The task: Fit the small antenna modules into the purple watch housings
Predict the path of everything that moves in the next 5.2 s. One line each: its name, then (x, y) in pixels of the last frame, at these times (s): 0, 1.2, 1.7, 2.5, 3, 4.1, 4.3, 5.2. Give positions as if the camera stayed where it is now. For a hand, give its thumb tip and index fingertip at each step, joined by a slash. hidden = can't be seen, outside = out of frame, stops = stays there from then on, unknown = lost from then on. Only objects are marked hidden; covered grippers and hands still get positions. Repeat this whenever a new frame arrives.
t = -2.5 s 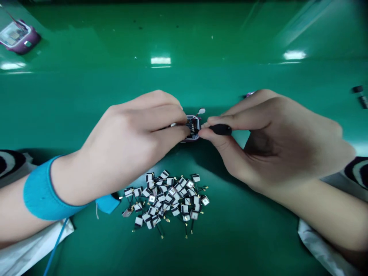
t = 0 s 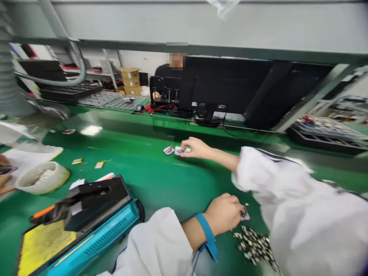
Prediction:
purple watch housing: (245, 213) (240, 211) (240, 211) (241, 206) (243, 207) (275, 203) stops
purple watch housing: (180, 151) (243, 188) (243, 188) (243, 188) (243, 188) (243, 188) (243, 188) (251, 192)
purple watch housing: (168, 150) (200, 153) (272, 209) (301, 204) stops
black pressing tool: hidden hidden hidden hidden hidden (328, 250) (333, 239) hidden
small antenna module: hidden hidden hidden (251, 222) (246, 215) hidden hidden hidden
left hand: (248, 220)/(246, 210) (231, 249)/(231, 243) (254, 232)/(250, 235) (253, 224)/(251, 222) (247, 216)/(247, 216) (252, 201)/(249, 198) (250, 191)/(245, 192) (257, 198)/(256, 200)
right hand: (182, 153)/(182, 148) (199, 161)/(197, 151) (270, 216)/(269, 204) (253, 216)/(244, 201) (253, 216)/(246, 205) (304, 249)/(298, 246) (309, 237)/(304, 230) (313, 261)/(303, 253)

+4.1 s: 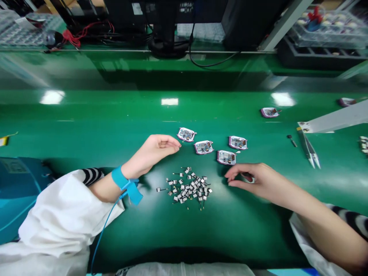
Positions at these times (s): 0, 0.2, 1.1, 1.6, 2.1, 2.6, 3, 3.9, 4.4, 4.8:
purple watch housing: (186, 134) (186, 134) (195, 139) (191, 145) (192, 147) stops
black pressing tool: (246, 178) (257, 167) hidden hidden hidden hidden hidden hidden hidden (219, 142)
left hand: (181, 151)/(181, 148) (181, 139)/(178, 141) (196, 144)/(197, 145) (192, 151)/(195, 151) (190, 148)/(194, 149) (190, 150)/(190, 151) (191, 150)/(192, 151) (194, 151)/(194, 150) stops
right hand: (226, 180)/(224, 178) (237, 169)/(236, 163) (229, 188)/(224, 184) (211, 156)/(214, 140) (192, 155)/(193, 139) (193, 154)/(195, 142) (194, 153)/(196, 142) (194, 152)/(195, 143) (195, 152)/(195, 143) (211, 143)/(205, 137)

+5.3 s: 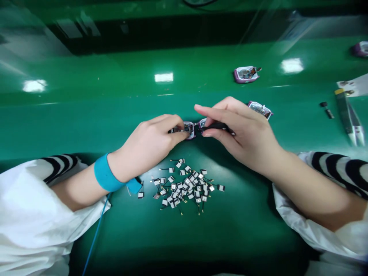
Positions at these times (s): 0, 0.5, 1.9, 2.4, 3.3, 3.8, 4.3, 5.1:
purple watch housing: (187, 130) (183, 131) (181, 131) (176, 143) (178, 132) (174, 137) (180, 140) (179, 129)
black pressing tool: (216, 127) (209, 124) (206, 132) hidden hidden hidden hidden hidden
left hand: (180, 136)/(186, 137) (182, 136)/(188, 137) (181, 135)/(184, 138) (169, 139)/(199, 106) (183, 144)/(187, 109) (187, 151)/(189, 113) (189, 156)/(190, 117) (191, 150)/(178, 114)
right hand: (203, 132)/(195, 114) (203, 131)/(203, 127) (192, 131)/(196, 136) (193, 137)/(195, 135) (194, 133)/(187, 132) (191, 130)/(191, 130) (190, 127)/(187, 129) (188, 122)/(189, 123)

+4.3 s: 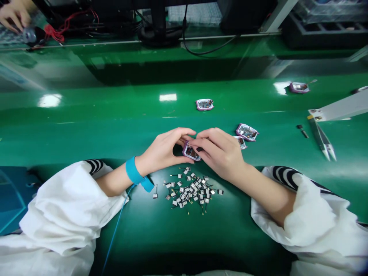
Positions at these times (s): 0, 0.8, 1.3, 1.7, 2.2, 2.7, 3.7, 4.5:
purple watch housing: (210, 142) (210, 142) (210, 142) (210, 142) (210, 142) (215, 139) (220, 136) (227, 134)
purple watch housing: (192, 151) (192, 145) (194, 146) (193, 146) (193, 148) (195, 151) (132, 107) (132, 107)
purple watch housing: (205, 104) (205, 104) (205, 104) (205, 104) (205, 104) (205, 104) (205, 104) (180, 116)
left hand: (195, 164)/(196, 135) (197, 159)/(188, 134) (199, 160)/(187, 138) (199, 161)/(187, 140) (198, 161)/(186, 145) (198, 164)/(186, 144) (180, 155)/(195, 160) (182, 158)/(190, 155)
right hand: (196, 142)/(194, 143) (195, 139)/(195, 140) (195, 139)/(197, 140) (196, 139)/(196, 140) (195, 142)/(197, 146) (195, 147)/(197, 146) (218, 142)/(216, 123) (179, 126)/(175, 109)

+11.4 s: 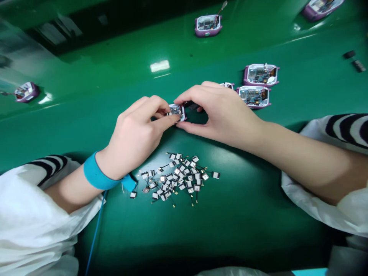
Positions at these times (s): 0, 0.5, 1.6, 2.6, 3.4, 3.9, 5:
purple watch housing: (175, 113) (176, 114) (175, 114) (171, 114) (171, 114) (170, 114) (163, 127)
black pressing tool: hidden hidden (215, 69) (195, 107) (194, 108) (188, 110) hidden
small antenna module: hidden hidden (167, 114) (159, 116) (159, 117) (161, 117) hidden
left hand: (175, 118)/(176, 124) (172, 119)/(178, 120) (177, 117)/(176, 121) (173, 119)/(176, 123) (172, 120)/(176, 124) (169, 121)/(175, 123) (166, 139)/(172, 90)
right hand: (179, 123)/(177, 110) (179, 124)/(177, 110) (200, 85)/(183, 81) (181, 114)/(191, 114) (181, 113)/(189, 115) (177, 119)/(189, 122) (170, 127)/(172, 126)

